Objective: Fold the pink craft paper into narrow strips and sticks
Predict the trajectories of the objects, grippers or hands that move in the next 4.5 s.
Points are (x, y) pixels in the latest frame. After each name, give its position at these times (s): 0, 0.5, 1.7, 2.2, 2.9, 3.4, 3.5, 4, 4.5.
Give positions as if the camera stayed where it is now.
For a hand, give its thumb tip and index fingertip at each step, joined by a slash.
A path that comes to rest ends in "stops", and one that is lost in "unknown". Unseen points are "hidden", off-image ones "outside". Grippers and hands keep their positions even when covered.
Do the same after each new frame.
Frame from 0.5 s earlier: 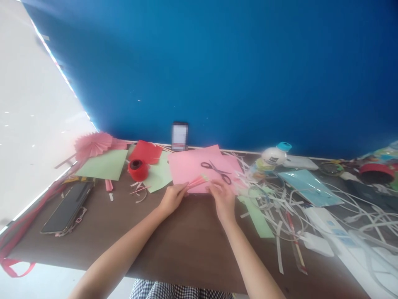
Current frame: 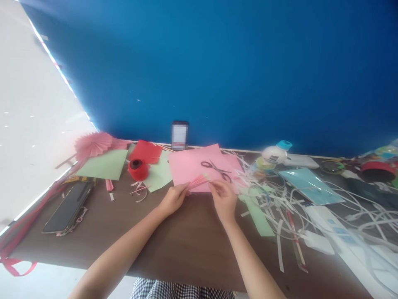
left hand: (188, 189)/(193, 185) (187, 189)/(193, 184) (185, 189)/(190, 182) (183, 189)/(192, 186) (190, 194)/(194, 194) (192, 196)/(195, 197) (192, 195)/(195, 198) (186, 188)/(187, 183) (190, 193)/(191, 194)
right hand: (211, 185)/(212, 183) (212, 186)/(212, 184) (210, 188)/(210, 188) (206, 190)/(206, 185) (203, 192)/(205, 191) (203, 191)/(207, 190) (204, 191)/(207, 189) (213, 186)/(216, 185) (209, 188)/(212, 188)

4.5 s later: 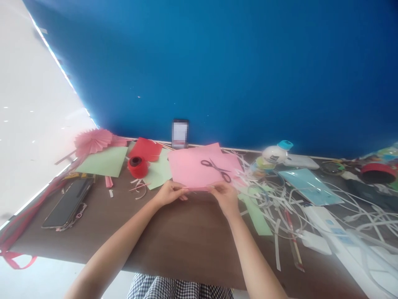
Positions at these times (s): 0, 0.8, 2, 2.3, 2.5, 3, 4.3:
pleated pink paper strip: (194, 189) (193, 195) (180, 191) (183, 196) (184, 197) (184, 198) (183, 207)
left hand: (189, 191)/(191, 192) (195, 196)/(198, 198) (182, 178)/(184, 178) (195, 190)/(198, 187) (195, 188)/(199, 190) (192, 185)/(190, 194) (198, 197)/(200, 205)
right hand: (209, 186)/(211, 187) (205, 187)/(209, 179) (211, 188)/(198, 199) (210, 183)/(206, 181) (210, 183)/(207, 181) (209, 184)/(213, 181) (206, 186)/(211, 180)

